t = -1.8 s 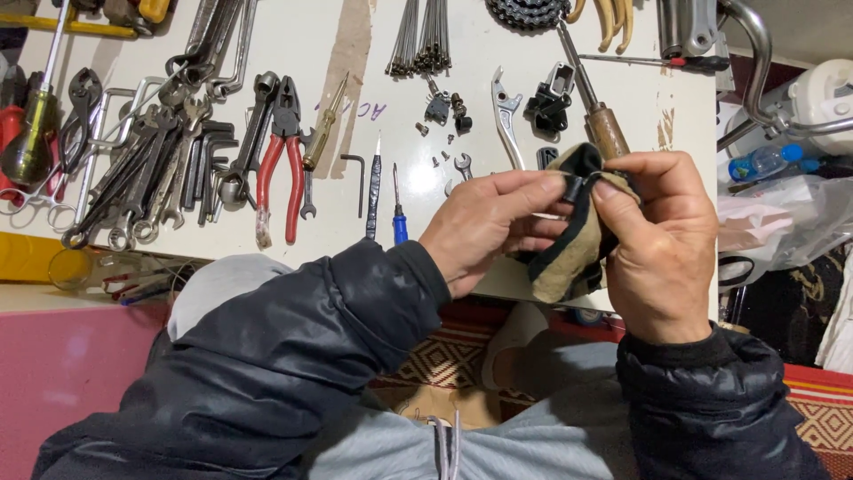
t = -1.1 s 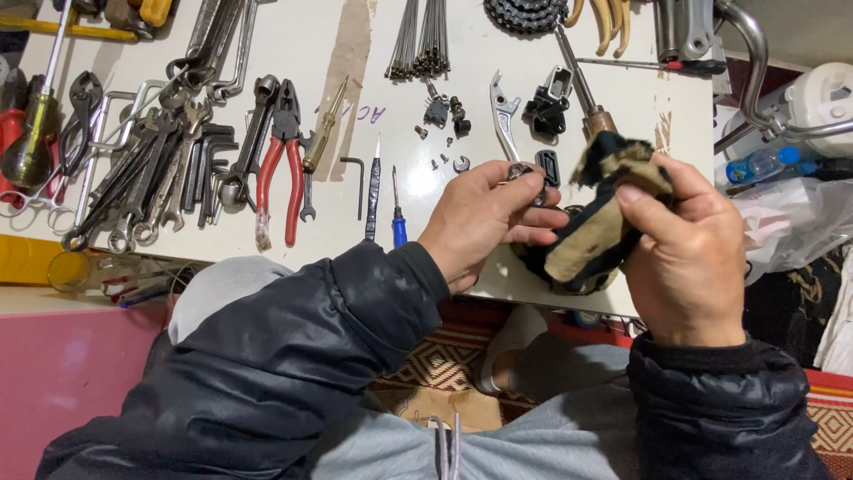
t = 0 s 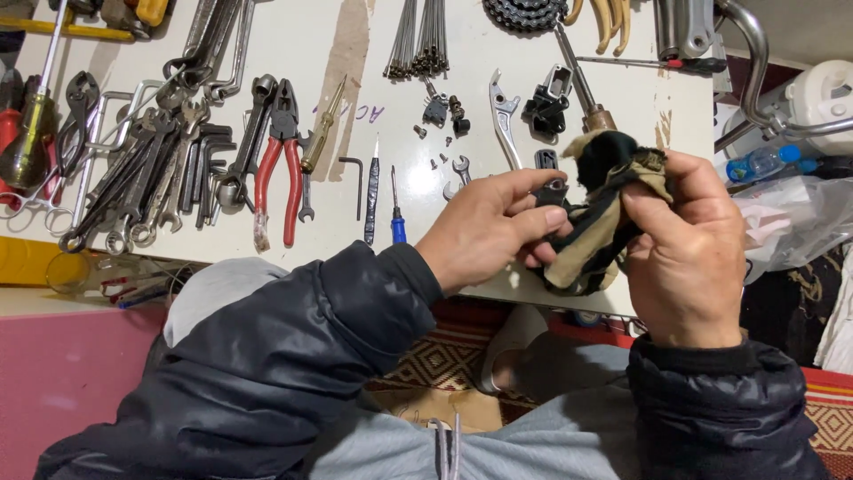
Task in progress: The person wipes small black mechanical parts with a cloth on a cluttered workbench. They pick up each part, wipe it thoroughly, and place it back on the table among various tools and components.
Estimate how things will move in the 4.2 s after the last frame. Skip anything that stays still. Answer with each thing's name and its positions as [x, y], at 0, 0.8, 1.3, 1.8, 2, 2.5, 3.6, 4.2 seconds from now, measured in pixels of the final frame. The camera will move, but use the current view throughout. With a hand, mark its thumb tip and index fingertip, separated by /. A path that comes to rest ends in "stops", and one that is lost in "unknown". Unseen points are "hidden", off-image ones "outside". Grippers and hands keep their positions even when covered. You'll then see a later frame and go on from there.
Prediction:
tan and black cloth: [602, 217] [584, 225] [583, 215] [593, 218] [576, 234] [586, 236] [587, 237] [593, 242]
small black metal clamp: [552, 193] [549, 207] [555, 213] [562, 218] [565, 221] hidden [571, 210] [576, 207]
left hand: [559, 214]/[566, 175] [544, 193]/[553, 209] [574, 207]/[572, 247] [585, 211]/[565, 258] [572, 199]/[559, 241] [571, 195]/[563, 239] [566, 198]/[568, 247] [558, 191]/[577, 200]
right hand: [627, 195]/[645, 162] [606, 191]/[616, 167] [596, 210]/[586, 179] [604, 202]/[611, 181] [593, 223]/[582, 188] [593, 213]/[604, 183] [590, 218]/[603, 188] [597, 206]/[616, 181]

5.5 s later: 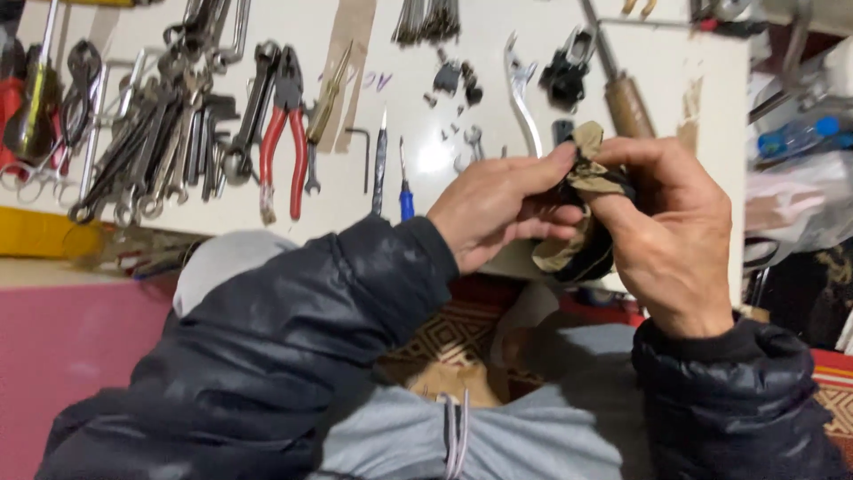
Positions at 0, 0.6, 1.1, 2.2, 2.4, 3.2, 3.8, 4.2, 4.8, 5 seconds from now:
tan and black cloth: [584, 207] [585, 215] [595, 208] [588, 218] [588, 218] [586, 222] [646, 211] [731, 193] [790, 184] [801, 188]
small black metal clamp: hidden hidden [567, 170] [574, 179] [576, 181] [583, 167] [566, 191] [518, 161] [515, 140] [523, 134]
left hand: [573, 150]/[588, 178] [574, 161]/[575, 190] [568, 142]/[577, 177] [587, 169]/[592, 214] [577, 153]/[583, 196] [574, 149]/[573, 198] [563, 196]/[570, 182] [529, 181]/[526, 148] [525, 158]/[516, 130] [540, 153]/[528, 124]
right hand: [601, 191]/[598, 154] [600, 181]/[608, 157] [623, 167]/[626, 147] [612, 175]/[600, 157] [603, 187]/[597, 166] [614, 186]/[605, 167] [725, 141]/[759, 119] outside outside outside

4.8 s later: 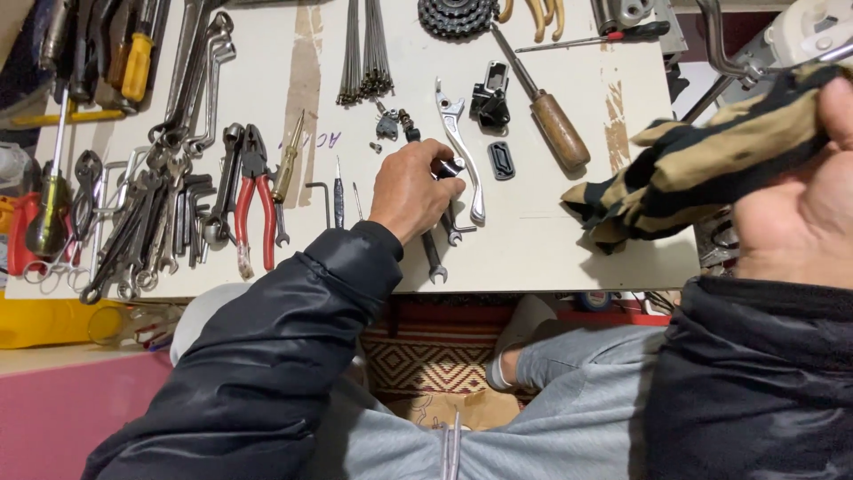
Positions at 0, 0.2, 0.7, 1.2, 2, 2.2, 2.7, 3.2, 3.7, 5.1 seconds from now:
tan and black cloth: [700, 163] [692, 165] [687, 167] [692, 171] [662, 173] [644, 181] [578, 227] [551, 223] stops
small black metal clamp: [448, 168] [453, 162] [474, 141] [491, 153] [481, 153] stops
left hand: [459, 182]/[449, 159] [470, 175]/[458, 153] [485, 145]/[476, 130] [483, 142]/[484, 135] [460, 149]/[466, 141] [420, 131]/[424, 135] [346, 115]/[361, 140] [338, 149]/[336, 134] [322, 143]/[325, 130] [281, 224]/[294, 199]
right hand: [833, 84]/[810, 81] [812, 86]/[823, 71] [789, 87]/[803, 75] [783, 85]/[799, 72] [744, 96]/[771, 82] [700, 109]/[728, 83] [563, 174]/[565, 160] [549, 176]/[567, 154] [554, 158]/[550, 152] [528, 148]/[535, 132]

